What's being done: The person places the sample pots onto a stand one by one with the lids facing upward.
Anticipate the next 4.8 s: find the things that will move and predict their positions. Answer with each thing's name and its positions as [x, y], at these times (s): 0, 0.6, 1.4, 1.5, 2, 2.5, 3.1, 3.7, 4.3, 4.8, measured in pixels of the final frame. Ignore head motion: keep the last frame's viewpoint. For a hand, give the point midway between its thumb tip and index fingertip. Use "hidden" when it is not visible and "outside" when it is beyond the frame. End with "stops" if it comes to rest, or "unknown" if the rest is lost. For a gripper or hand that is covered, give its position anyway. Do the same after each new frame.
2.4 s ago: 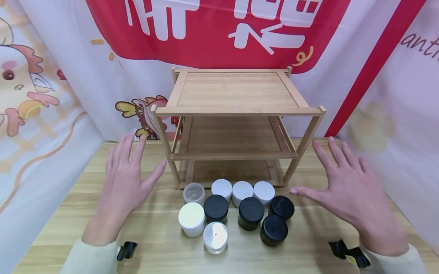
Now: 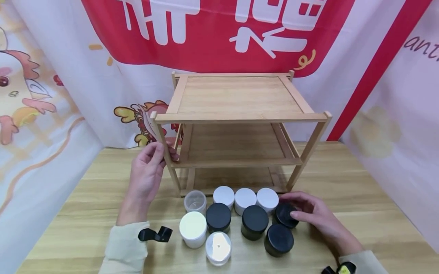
right hand: [282, 203] [281, 209] [282, 213] [282, 213] [283, 214] [282, 214] [283, 214] [287, 210] [287, 206] [286, 204]

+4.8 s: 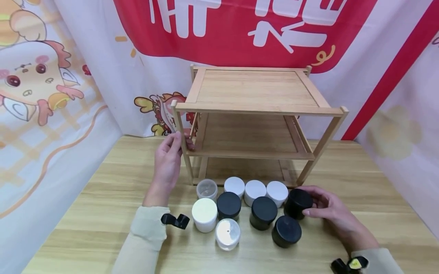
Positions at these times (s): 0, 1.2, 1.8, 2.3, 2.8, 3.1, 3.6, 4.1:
black sample pot: [298, 204] [301, 170] [278, 131] [255, 109] [246, 91] [240, 81] [224, 73] [219, 65]
right hand: [296, 199] [301, 164] [277, 125] [255, 100] [244, 82] [238, 72] [220, 64] [215, 56]

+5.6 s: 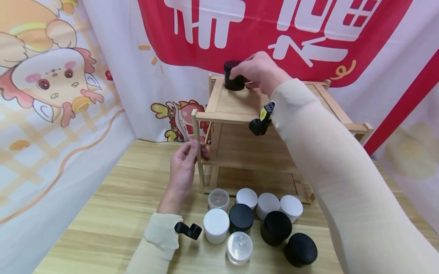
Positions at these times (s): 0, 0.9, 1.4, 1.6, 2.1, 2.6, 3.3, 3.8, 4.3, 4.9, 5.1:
right hand: [231, 72] [239, 70] [237, 73] [238, 70] [244, 61] [245, 76] [281, 99] [318, 127] [320, 165] [313, 186] [308, 190]

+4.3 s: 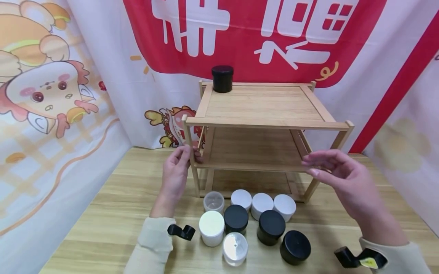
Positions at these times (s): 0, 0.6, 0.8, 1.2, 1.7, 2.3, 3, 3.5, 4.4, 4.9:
white sample pot: [284, 207] [284, 207] [284, 207] [284, 207] [284, 207] [284, 207] [284, 207] [284, 206] [292, 197] [298, 192]
right hand: [306, 162] [302, 183] [298, 188] [291, 197] [283, 203] [280, 204] [279, 204] [279, 205] [290, 195] [295, 190]

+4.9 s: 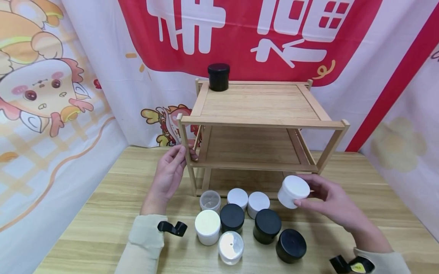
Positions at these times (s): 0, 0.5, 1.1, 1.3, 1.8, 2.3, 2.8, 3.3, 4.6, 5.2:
white sample pot: [294, 191] [299, 187] [301, 178] [301, 177] [304, 175] [307, 165] [307, 147] [294, 129] [254, 103] [238, 96]
right hand: [291, 189] [297, 184] [298, 175] [298, 173] [303, 171] [307, 161] [307, 142] [293, 123] [252, 97] [237, 92]

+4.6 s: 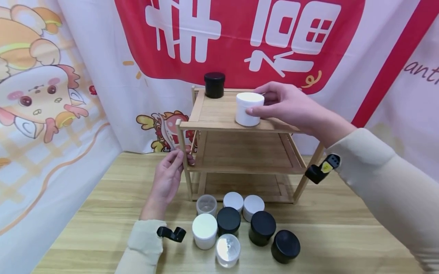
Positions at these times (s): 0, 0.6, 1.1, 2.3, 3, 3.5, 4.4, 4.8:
white sample pot: [249, 109] [234, 102] [226, 99] [214, 95] stops
right hand: [247, 103] [233, 99] [225, 96] [216, 94] [214, 94] [213, 94] [217, 93] [235, 93]

